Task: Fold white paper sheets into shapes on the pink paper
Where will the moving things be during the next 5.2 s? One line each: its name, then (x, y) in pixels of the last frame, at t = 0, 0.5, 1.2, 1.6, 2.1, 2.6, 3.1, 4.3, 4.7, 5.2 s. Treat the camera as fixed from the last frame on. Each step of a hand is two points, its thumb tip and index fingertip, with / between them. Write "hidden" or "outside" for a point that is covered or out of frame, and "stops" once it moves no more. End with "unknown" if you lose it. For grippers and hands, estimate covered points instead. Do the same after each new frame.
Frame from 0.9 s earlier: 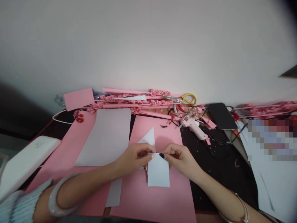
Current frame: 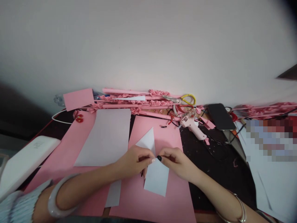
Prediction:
small white rectangular paper: (157, 177) (154, 165) (153, 156) (159, 159) (164, 166) (165, 149) (161, 144) (166, 166) (157, 173) (154, 160)
left hand: (155, 160)/(155, 167) (150, 149)/(151, 157) (148, 145)/(149, 151) (150, 145)/(154, 152) (154, 153)/(153, 157) (154, 154)/(152, 155) (154, 151)/(154, 151) (151, 151)/(153, 155) (154, 158)/(156, 163) (149, 148)/(150, 153)
right hand: (158, 159)/(161, 164) (170, 145)/(168, 150) (171, 144)/(170, 150) (164, 153)/(166, 157) (165, 156)/(159, 157) (181, 138)/(169, 140) (164, 152)/(158, 152) (169, 152)/(172, 158) (161, 158)/(160, 163) (175, 147)/(172, 151)

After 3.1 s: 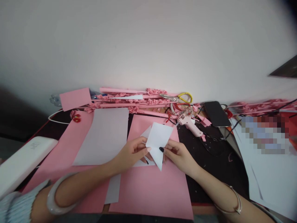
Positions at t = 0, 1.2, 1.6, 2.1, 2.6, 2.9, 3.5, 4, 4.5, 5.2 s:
small white rectangular paper: (158, 141) (164, 163) (155, 169) (152, 157) (156, 154) (163, 143) (160, 148) (161, 147) (159, 149) (163, 148)
left hand: (152, 148)/(152, 148) (149, 148)/(151, 152) (152, 155)/(154, 160) (147, 146)/(148, 150) (148, 141)/(148, 148) (149, 150)/(153, 145) (145, 150)/(151, 142) (144, 148)/(151, 140) (143, 149)/(151, 140) (153, 157)/(153, 138)
right hand: (161, 149)/(156, 150) (167, 149)/(169, 154) (159, 155)/(158, 160) (172, 144)/(169, 148) (165, 155)/(156, 151) (164, 149)/(164, 147) (169, 142)/(168, 146) (171, 141)/(173, 144) (170, 147)/(172, 152) (172, 140)/(169, 137)

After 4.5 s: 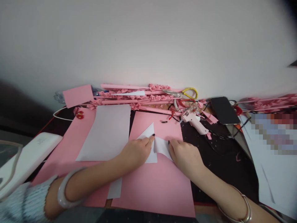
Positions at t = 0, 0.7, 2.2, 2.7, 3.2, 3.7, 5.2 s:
small white rectangular paper: (162, 147) (165, 145) (164, 147) (163, 150) (166, 150) (165, 140) (166, 142)
left hand: (145, 146)/(153, 137) (155, 155)/(155, 135) (151, 145)/(154, 139) (152, 145)/(154, 139) (151, 146)/(154, 138) (152, 147)/(156, 138) (151, 150)/(155, 138)
right hand: (173, 145)/(175, 149) (176, 138)/(172, 135) (174, 139)/(177, 146) (175, 146)/(178, 152) (175, 144)/(180, 153) (175, 140)/(178, 146) (176, 143)/(180, 152)

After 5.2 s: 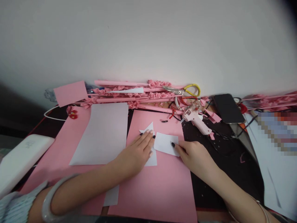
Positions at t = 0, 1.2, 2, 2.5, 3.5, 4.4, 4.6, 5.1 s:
small white rectangular paper: (166, 144) (168, 144) (171, 140) (175, 127) (158, 143) (157, 144) (160, 146) (159, 149)
right hand: (177, 145)/(182, 155) (178, 147)/(187, 156) (180, 142)/(189, 154) (182, 133)/(184, 144) (175, 144)/(165, 135) (176, 146)/(163, 137) (175, 141)/(165, 134) (168, 144)/(168, 154)

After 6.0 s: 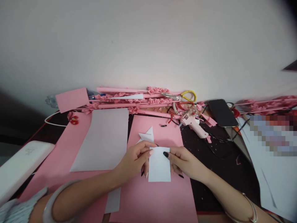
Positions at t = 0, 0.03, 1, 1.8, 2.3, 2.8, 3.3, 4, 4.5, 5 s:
small white rectangular paper: (160, 165) (160, 165) (165, 149) (163, 151) (165, 154) (171, 146) (170, 149) (170, 151) stops
small folded white paper triangle: (146, 138) (146, 138) (146, 138) (146, 138) (146, 138) (146, 138) (147, 137) (144, 135) (142, 134) (141, 134)
left hand: (153, 150)/(157, 148) (153, 150)/(157, 148) (155, 150)/(152, 159) (154, 147)/(154, 154) (156, 154)/(157, 163) (155, 160)/(164, 151) (160, 169)/(167, 155) (157, 164)/(165, 152) (155, 158)/(162, 148) (155, 155)/(162, 145)
right hand: (165, 154)/(168, 164) (165, 154)/(168, 163) (172, 144)/(174, 151) (172, 144)/(172, 154) (171, 148)/(170, 152) (175, 142)/(175, 148) (176, 144)/(171, 142) (176, 151)/(165, 144) (175, 154)/(163, 148) (174, 155)/(163, 150)

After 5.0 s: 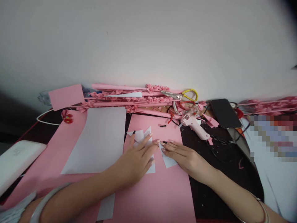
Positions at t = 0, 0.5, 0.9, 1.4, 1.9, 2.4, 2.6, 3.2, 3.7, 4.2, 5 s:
left hand: (153, 158)/(160, 147) (154, 159)/(162, 148) (155, 160)/(162, 148) (155, 160)/(162, 150) (155, 160)/(162, 150) (154, 160)/(162, 151) (154, 160)/(163, 151) (154, 159)/(163, 152) (153, 159)/(163, 152) (152, 153)/(160, 145) (153, 153)/(159, 145)

